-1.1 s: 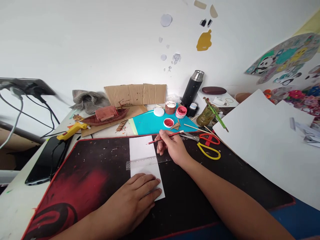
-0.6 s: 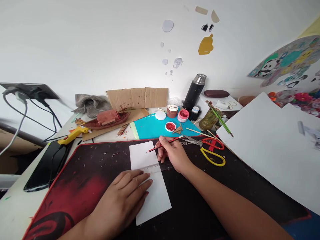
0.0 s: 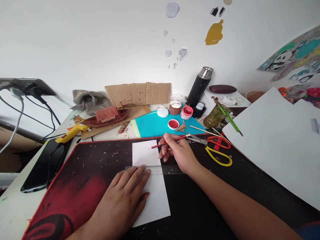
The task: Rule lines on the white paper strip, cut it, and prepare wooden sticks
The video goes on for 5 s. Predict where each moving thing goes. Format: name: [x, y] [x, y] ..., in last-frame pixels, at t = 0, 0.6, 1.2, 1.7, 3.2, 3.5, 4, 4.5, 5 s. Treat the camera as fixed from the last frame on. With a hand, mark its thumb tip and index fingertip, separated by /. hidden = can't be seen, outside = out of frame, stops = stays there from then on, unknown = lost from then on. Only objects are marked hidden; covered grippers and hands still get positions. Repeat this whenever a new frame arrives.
white paper strip: [149, 180] [149, 181] [149, 179] [149, 179] [149, 180] [150, 181] [148, 188] [149, 184] [148, 180]
clear plastic ruler: [154, 170] [156, 176] [154, 167] [154, 161] [156, 152] [159, 152] [159, 154] [157, 150] [156, 148]
left hand: [146, 188]/[151, 172] [149, 193]/[153, 178] [148, 188]/[151, 169] [146, 187]/[151, 166] [148, 180]/[153, 160] [147, 191]/[162, 177] [144, 175]/[153, 166] [145, 171]/[150, 159] [145, 170]/[149, 158]
right hand: [164, 133]/[160, 145] [159, 138]/[155, 145] [158, 141]/[153, 146] [159, 142]/[154, 147] [160, 142]/[156, 148] [161, 137]/[156, 146] [161, 137]/[157, 146] [162, 137]/[157, 144] [162, 136]/[157, 143]

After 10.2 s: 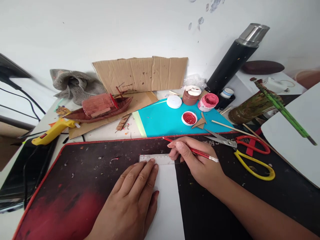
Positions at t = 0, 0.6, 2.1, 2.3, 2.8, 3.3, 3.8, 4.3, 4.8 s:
red pencil: [190, 149] [191, 149] [190, 150] [190, 149] [190, 150] [190, 149] [193, 145] [196, 140] [193, 144]
right hand: [177, 141]/[169, 150] [177, 141]/[169, 150] [177, 142]/[169, 151] [177, 142]/[169, 151] [177, 142]/[169, 151] [177, 140]/[169, 149] [181, 135]/[172, 145] [196, 127]/[176, 140] [191, 130]/[179, 147]

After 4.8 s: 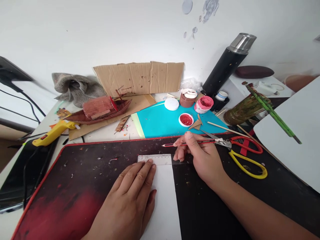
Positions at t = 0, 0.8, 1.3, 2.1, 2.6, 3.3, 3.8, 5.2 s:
right hand: [186, 130]/[176, 147] [179, 134]/[172, 145] [185, 133]/[178, 151] [183, 132]/[176, 149] [184, 132]/[175, 149] [182, 133]/[174, 148] [183, 133]/[174, 148] [180, 131]/[172, 146]

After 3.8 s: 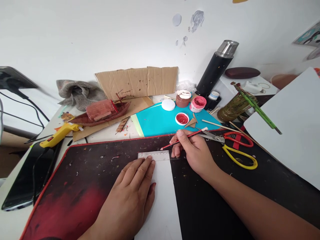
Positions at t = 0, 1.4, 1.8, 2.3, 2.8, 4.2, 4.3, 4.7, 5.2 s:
red pencil: [183, 139] [181, 137] [181, 136] [171, 141] [170, 143] [176, 141] stops
right hand: [177, 128]/[171, 144] [174, 127]/[169, 142] [174, 125]/[170, 142] [162, 133]/[158, 147] [159, 135]/[156, 148] [167, 132]/[164, 147] stops

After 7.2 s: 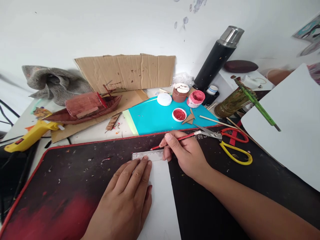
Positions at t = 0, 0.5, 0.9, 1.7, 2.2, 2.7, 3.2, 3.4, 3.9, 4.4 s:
white paper strip: [154, 200] [155, 207] [157, 223] [169, 213] [167, 209] [166, 206] [167, 203] [167, 202] stops
clear plastic ruler: [162, 155] [165, 170] [172, 199] [174, 191] [169, 212] [155, 209] [152, 198] [153, 195] [156, 191] [157, 191]
red pencil: [175, 141] [188, 137] [180, 150] [180, 144] stops
left hand: [150, 183]/[154, 163] [148, 187]/[157, 170] [149, 195]/[157, 183] [144, 196]/[160, 180] [148, 210]/[157, 191] [144, 198]/[151, 176] [144, 195]/[145, 168] [143, 192]/[145, 168] stops
right hand: [165, 132]/[161, 146] [180, 127]/[172, 142] [166, 149]/[159, 152] [173, 144]/[160, 145] [172, 140]/[161, 143] stops

